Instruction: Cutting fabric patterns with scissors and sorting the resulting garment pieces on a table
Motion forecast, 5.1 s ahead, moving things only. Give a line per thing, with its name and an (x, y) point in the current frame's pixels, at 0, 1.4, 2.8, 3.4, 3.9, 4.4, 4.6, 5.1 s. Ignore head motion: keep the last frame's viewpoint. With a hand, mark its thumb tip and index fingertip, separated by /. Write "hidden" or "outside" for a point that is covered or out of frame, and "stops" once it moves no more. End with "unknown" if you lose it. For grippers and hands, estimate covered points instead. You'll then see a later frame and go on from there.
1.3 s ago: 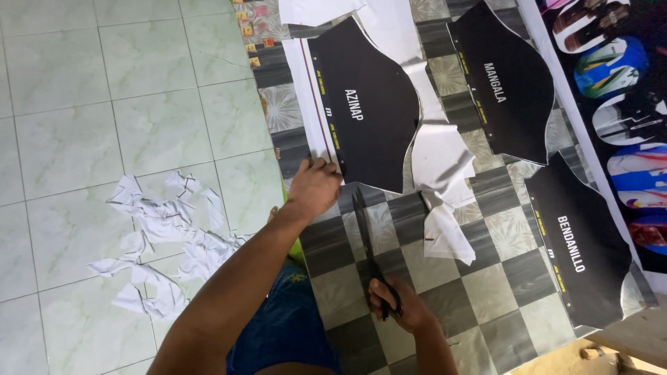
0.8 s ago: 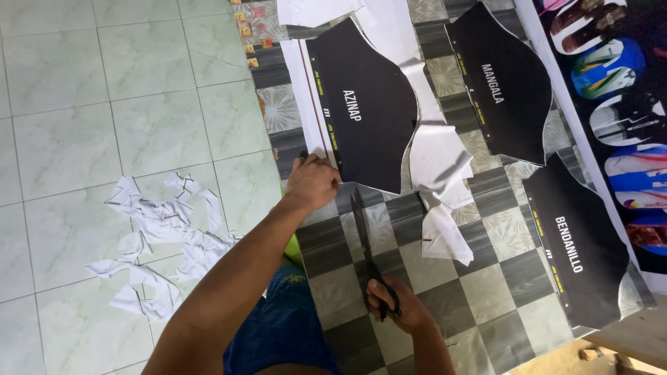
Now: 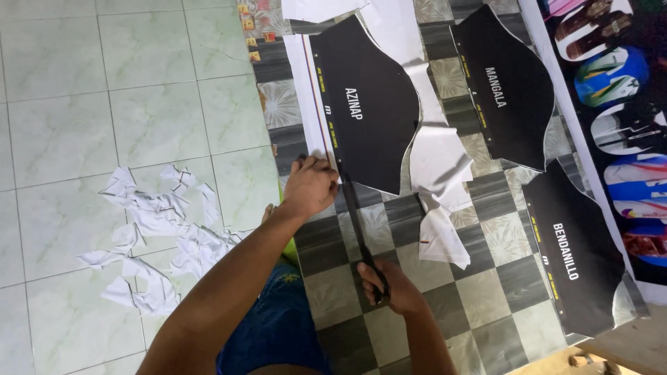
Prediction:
black tailor's scissors: (364, 248) (359, 240) (349, 219) (346, 208) (344, 194) (341, 181) (340, 181) (338, 168)
right hand: (358, 264)/(369, 282) (355, 260)/(368, 275) (342, 232)/(352, 253) (337, 218)/(348, 242) (336, 202)/(343, 227) (333, 189)/(338, 212) (331, 192)/(338, 209) (324, 176)/(334, 198)

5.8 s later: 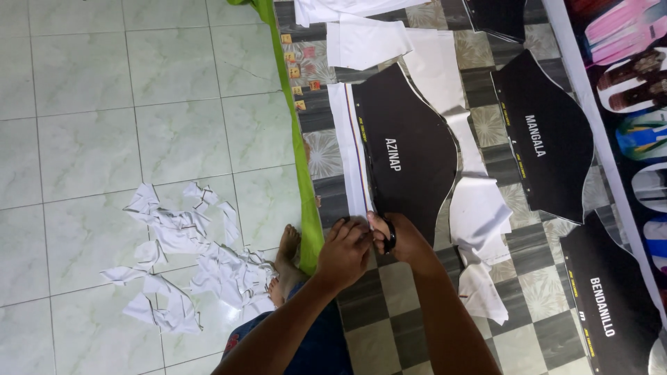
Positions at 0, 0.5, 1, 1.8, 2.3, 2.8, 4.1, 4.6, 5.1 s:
black tailor's scissors: (378, 204) (377, 193) (374, 180) (371, 158) (369, 141) (362, 130) hidden (393, 353) (401, 350)
black AZINAP sleeve piece: (404, 155) (404, 155) (404, 155) (404, 155) (404, 155) (404, 155) (395, 164) (383, 167) (385, 162)
white fabric strip with red stripe: (348, 157) (349, 158) (349, 160) (352, 162) (356, 163) (354, 174) (323, 256) stops
left hand: (370, 248)/(374, 237) (370, 246)/(375, 235) (370, 246)/(372, 237) (368, 245)/(371, 236) (367, 246)/(371, 235) (366, 255)/(371, 237) (354, 99)/(353, 97) (345, 102)/(347, 93) (336, 104)/(327, 102)
right hand: (366, 213)/(375, 230) (364, 199)/(373, 217) (364, 187)/(372, 206) (362, 159)/(369, 182) (362, 142)/(368, 166) (355, 139)/(363, 156) unknown

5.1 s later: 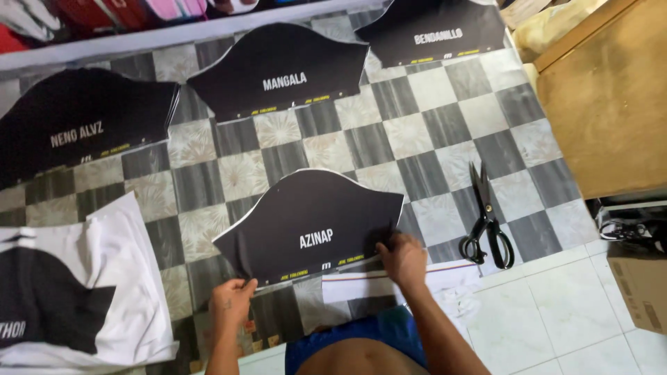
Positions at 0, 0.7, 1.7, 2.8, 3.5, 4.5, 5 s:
black AZINAP sleeve piece: (313, 226) (406, 190) (418, 42) (425, 45) (431, 40) stops
white fabric with black THOR sleeve print: (47, 297) (47, 297) (47, 297) (47, 297) (47, 297) (32, 310) (29, 310)
left hand: (255, 282)/(252, 292) (331, 159)/(326, 156) (371, 64)/(362, 65) (385, 70)/(379, 61) (357, 271)/(351, 267) (178, 352)/(163, 342) (163, 342)/(152, 337)
right hand: (379, 245)/(392, 243) (507, 148)/(515, 150) (488, 41)/(495, 37) (490, 58)/(494, 50) (507, 158)/(510, 152) unknown

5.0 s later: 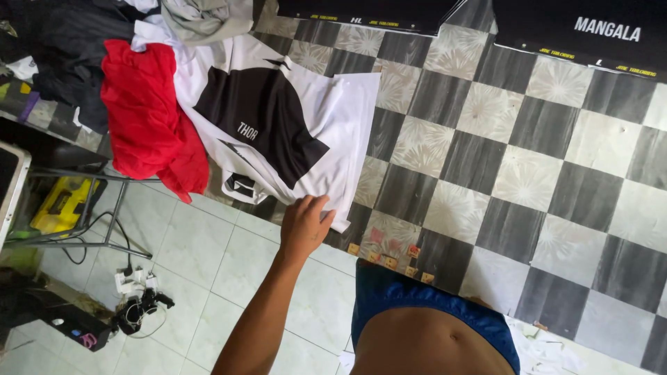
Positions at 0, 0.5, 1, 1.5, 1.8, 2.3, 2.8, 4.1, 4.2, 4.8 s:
white fabric with black THOR sleeve print: (266, 123) (267, 127) (375, 185) (582, 270) outside (596, 157) (571, 188) (575, 210) (580, 210) (565, 211)
left hand: (332, 212)/(327, 203) (329, 201)/(329, 202) (484, 276)/(479, 256) (404, 229)/(416, 214) (475, 110)/(502, 92) (457, 179)/(466, 168) (443, 210)/(440, 198) (409, 238)/(403, 219) (411, 230)/(401, 217) (403, 230)/(393, 220)
right hand: (261, 85)/(296, 73) outside/(519, 347) (496, 269)/(493, 261) outside outside outside outside outside outside outside

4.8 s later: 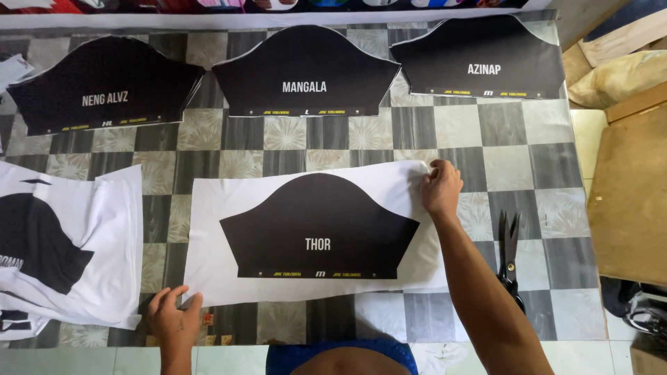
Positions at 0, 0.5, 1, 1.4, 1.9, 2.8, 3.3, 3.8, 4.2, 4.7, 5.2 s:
white fabric with black THOR sleeve print: (318, 231) (318, 231) (319, 231) (318, 231) (326, 229) (335, 227) stops
white fabric with black GOODMAN sleeve print: (33, 245) (33, 245) (33, 245) (33, 245) (33, 245) (32, 244) (30, 246) (46, 238) (132, 230) (132, 235) (200, 264)
left hand: (198, 296)/(190, 289) (198, 297)/(190, 290) (199, 296)/(190, 289) (198, 296)/(190, 289) (199, 297)/(190, 288) (62, 300)/(56, 293) (76, 322)/(67, 309) (39, 286)/(38, 272) (63, 257)/(55, 244) (42, 267)/(47, 264) outside
right hand: (431, 180)/(431, 165) (423, 177)/(422, 174) (419, 175)/(429, 159) (425, 170)/(428, 159) (429, 281)/(434, 275) (172, 320)/(169, 312) (116, 316)/(120, 314) (139, 308)/(139, 309) (210, 294)/(206, 295) (230, 280)/(232, 279) (363, 256)/(361, 260)

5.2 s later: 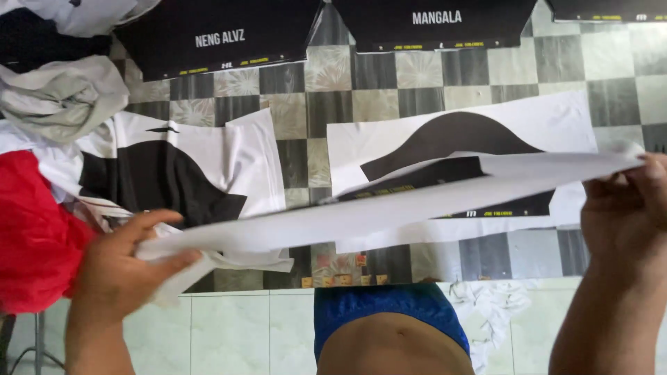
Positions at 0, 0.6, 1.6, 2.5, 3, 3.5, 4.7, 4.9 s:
white fabric with black GOODMAN sleeve print: (391, 198) (184, 242) (173, 152) stops
white fabric with black 51 sleeve print: (167, 185) (167, 185) (185, 214) (175, 212) (171, 214) (150, 220) (130, 213) (108, 213)
left hand: (195, 258)/(175, 220) (147, 196)/(132, 181) (163, 232)/(152, 212) (138, 255)/(100, 238) (144, 220)/(137, 198) (107, 254)/(107, 252) (111, 240)/(115, 248) (114, 217)/(116, 216)
right hand: (638, 165)/(642, 167) (302, 268)/(295, 265) (278, 274)/(284, 269) (279, 271)/(285, 267) (276, 268)/(279, 261) (282, 260)/(288, 259) (283, 261)/(289, 265) (263, 225)/(259, 230)

